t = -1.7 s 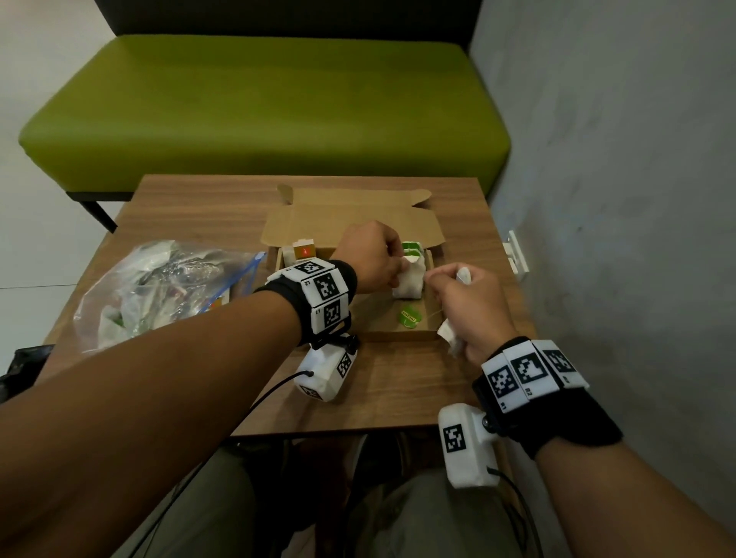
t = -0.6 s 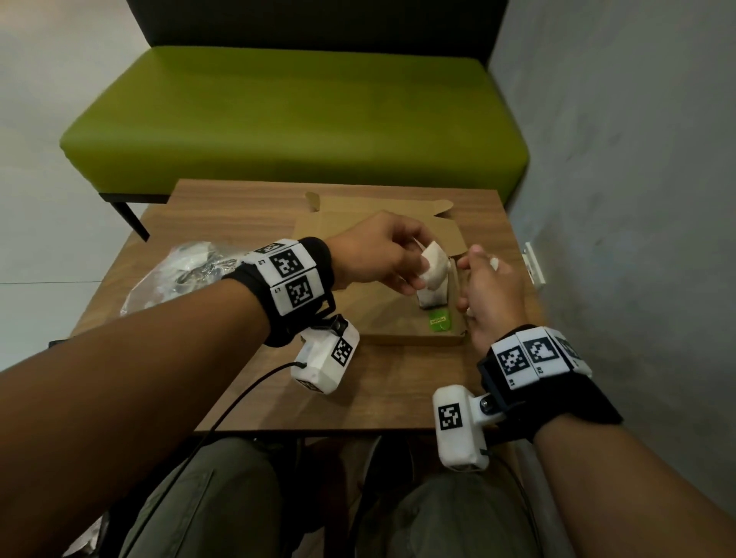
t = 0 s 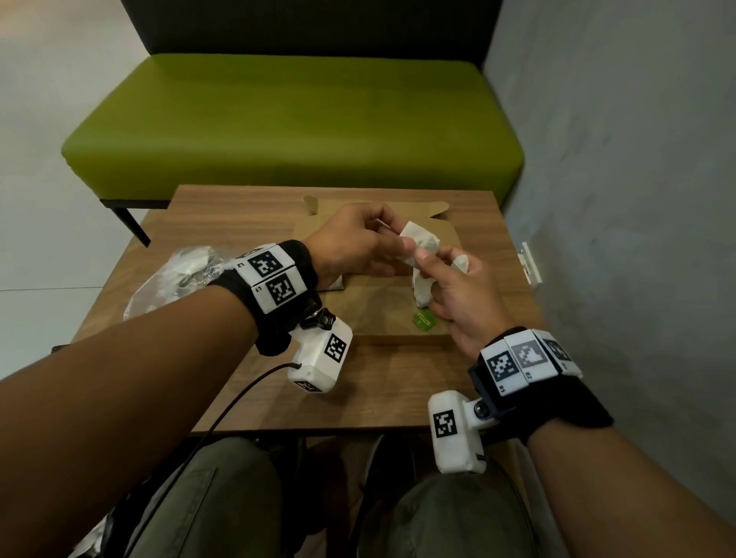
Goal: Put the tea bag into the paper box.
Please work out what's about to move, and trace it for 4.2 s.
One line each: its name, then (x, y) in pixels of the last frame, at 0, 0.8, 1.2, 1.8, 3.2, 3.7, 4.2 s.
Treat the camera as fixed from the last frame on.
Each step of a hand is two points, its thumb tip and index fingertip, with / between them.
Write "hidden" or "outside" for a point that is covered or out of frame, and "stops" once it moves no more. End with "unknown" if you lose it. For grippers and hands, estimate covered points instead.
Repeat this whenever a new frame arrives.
white tea bag with green tag: (419, 243) (421, 240) (409, 262) (415, 247) (428, 260) (431, 295) (429, 287)
white tea bag with green tag: (460, 265) (455, 266) (457, 261) (448, 260) (450, 300) (477, 271) (482, 265)
left hand: (411, 248)/(404, 236) (406, 250)/(415, 223) (413, 244)/(409, 232) (411, 219)/(413, 227) (416, 238)/(416, 244) (429, 266)/(436, 268) (425, 259)/(435, 268)
right hand: (416, 249)/(417, 256) (416, 259)/(410, 246) (415, 247)/(419, 252) (416, 245)/(401, 246) (416, 288)/(406, 285) (439, 260)/(439, 254) (448, 255)/(445, 249)

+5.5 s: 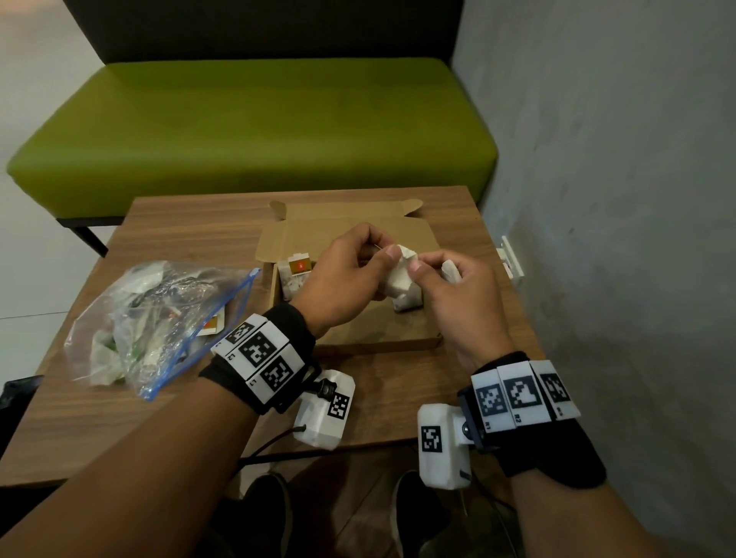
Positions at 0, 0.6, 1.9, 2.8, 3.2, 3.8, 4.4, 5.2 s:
white tea bag with green tag: (398, 274) (405, 282) (411, 296) (398, 309) stops
white tea bag with green tag: (451, 272) (452, 270) (454, 285) (424, 268) (415, 268) (399, 270) (401, 250) (397, 254)
left hand: (397, 249)/(395, 250) (402, 262)/(416, 257) (408, 289)/(397, 278) (432, 267)/(434, 265) (394, 258)/(400, 256) (396, 255)/(399, 244) (386, 249)/(395, 239) (389, 247)/(392, 254)
right hand: (412, 258)/(409, 258) (412, 253)/(411, 259) (428, 266)/(420, 276) (453, 225)/(424, 224) (432, 242)/(405, 256) (410, 267)/(410, 257) (402, 253)/(403, 246) (390, 288)/(379, 259)

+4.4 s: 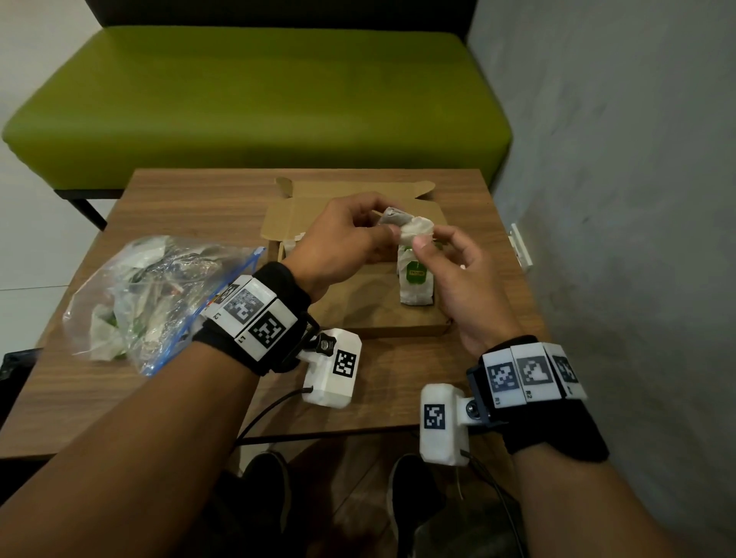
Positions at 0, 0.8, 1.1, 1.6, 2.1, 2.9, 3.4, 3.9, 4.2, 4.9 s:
white tea bag with green tag: (413, 232) (411, 237) (400, 221) (395, 220) (394, 275) (389, 268) (416, 255) (423, 292) (425, 289) (413, 296)
white tea bag with green tag: hidden hidden (445, 276) hidden hidden hidden hidden (461, 286) (452, 275) (423, 258)
left hand: (397, 231)/(408, 220) (401, 228)/(404, 236) (389, 213)/(393, 221) (385, 207)/(388, 220) (404, 252)/(392, 270) (401, 238)/(398, 251) (406, 243)/(414, 250) (426, 282)/(422, 278) (415, 277)/(411, 272) (418, 228)/(413, 222)
right hand: (415, 235)/(415, 228) (400, 272)/(391, 241) (401, 263)/(388, 267) (398, 258)/(385, 274) (425, 237)/(413, 255) (414, 253)/(406, 245) (409, 252)/(417, 248) (457, 238)/(441, 234) (454, 278)/(443, 240) (418, 258)/(437, 226)

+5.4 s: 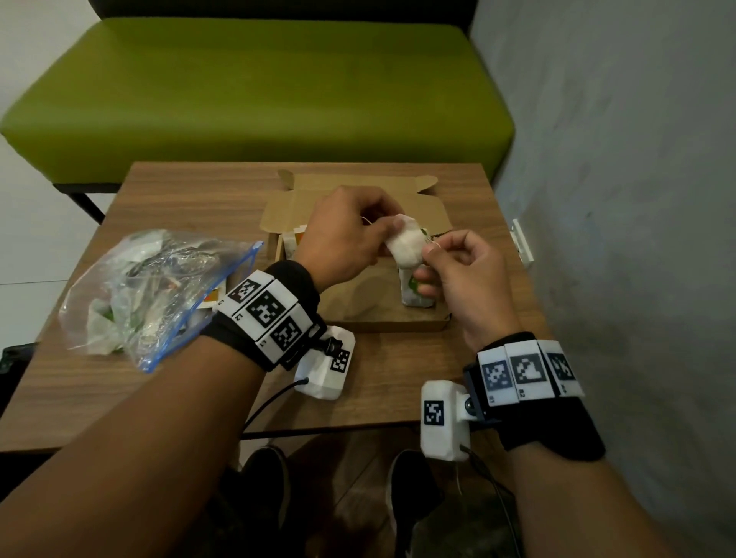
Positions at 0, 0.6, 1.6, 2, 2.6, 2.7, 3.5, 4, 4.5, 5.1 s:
white tea bag with green tag: (406, 242) (396, 261) (380, 207) (369, 203) (374, 204) (374, 203) (388, 269) (383, 265) (391, 258) (414, 289)
left hand: (397, 216)/(400, 218) (394, 243)/(396, 228) (358, 183)/(368, 185) (348, 177)/(357, 181) (358, 169)/(367, 179) (358, 167)/(368, 179) (404, 238)/(401, 246) (395, 227)/(398, 219) (395, 219)/(397, 206) (417, 283)/(415, 277)
right hand: (425, 244)/(430, 244) (425, 232)/(421, 233) (400, 259)/(398, 272) (396, 265)/(395, 278) (387, 271)/(387, 283) (384, 270)/(384, 282) (422, 238)/(409, 233) (404, 240)/(405, 233) (405, 236)/(409, 239) (429, 247)/(428, 249)

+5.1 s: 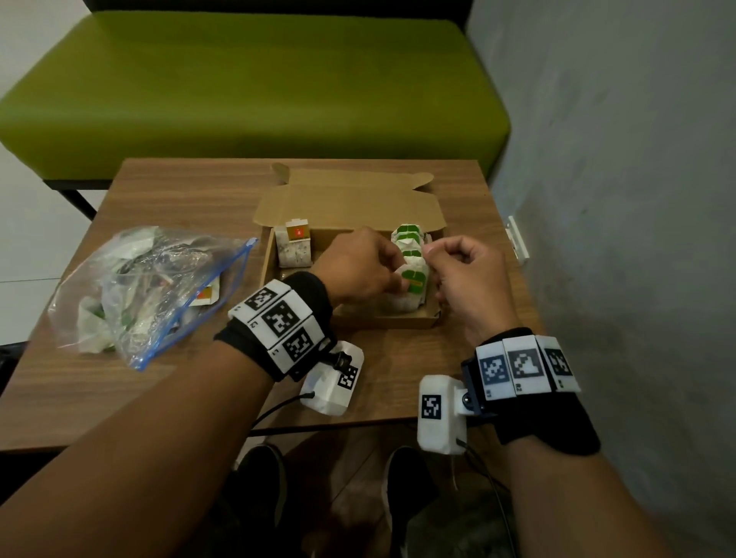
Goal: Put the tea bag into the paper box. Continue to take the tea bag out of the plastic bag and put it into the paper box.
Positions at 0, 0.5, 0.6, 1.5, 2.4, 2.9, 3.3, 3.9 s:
clear plastic zip bag of tea bags: (144, 292) (144, 292) (144, 292) (144, 292) (182, 281) (199, 274) (210, 273) (179, 281)
left hand: (412, 280)/(410, 274) (411, 276)/(407, 269) (413, 278)/(407, 270) (278, 184)/(264, 206) (150, 253)/(138, 256) (190, 256)/(203, 245) (186, 262)/(217, 232) (160, 261)/(184, 237)
right hand: (424, 244)/(423, 246) (402, 290)/(435, 241) (395, 302)/(433, 242) (314, 241)/(303, 240) (208, 269)/(202, 241) (201, 237)/(225, 198) (221, 237)/(232, 216) (211, 247)/(211, 233)

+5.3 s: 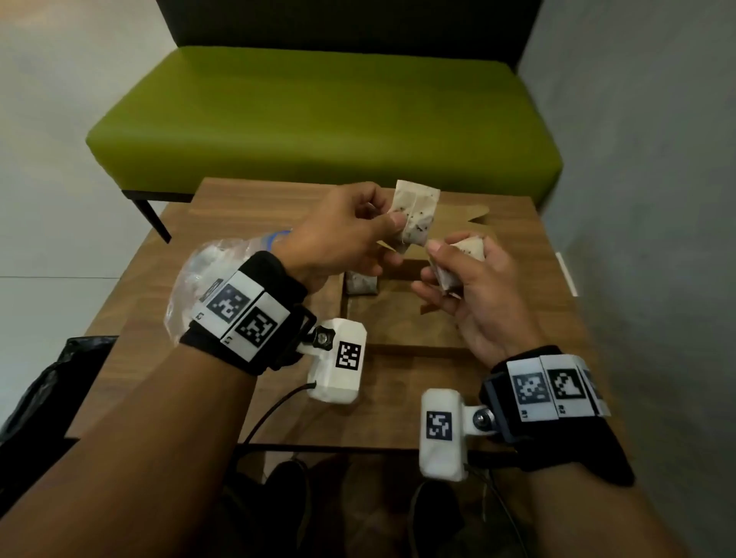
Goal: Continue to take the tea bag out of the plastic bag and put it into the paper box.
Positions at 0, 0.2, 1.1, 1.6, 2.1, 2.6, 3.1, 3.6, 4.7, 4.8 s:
speckled tea bag with orange tag: (414, 212) (424, 224) (415, 225) (412, 232) (399, 234) (393, 242) (365, 285) (364, 276) hidden hidden
speckled tea bag with orange tag: (459, 261) (461, 275) (441, 251) (445, 252) (433, 258) (415, 268) (402, 295) (390, 300) (370, 281) (367, 278)
speckled white tea bag: hidden hidden (437, 296) (449, 295) (448, 299) (432, 301) (422, 320) (416, 331) (415, 317) (411, 319)
left hand: (404, 216)/(394, 219) (412, 227)/(398, 227) (401, 225)/(396, 232) (397, 233)/(401, 235) (388, 231)/(389, 231) (399, 239)/(396, 250) (367, 274)/(359, 275) (349, 256)/(351, 250) (370, 255)/(371, 255) (371, 256)/(368, 248)
right hand: (427, 242)/(442, 238) (452, 238)/(454, 244) (423, 243)/(438, 231) (447, 216)/(429, 224) (432, 222)/(423, 229) (410, 238)/(412, 242) (406, 265)/(403, 269) (395, 290)/(384, 277) (382, 264)/(372, 269) (377, 271)/(368, 272)

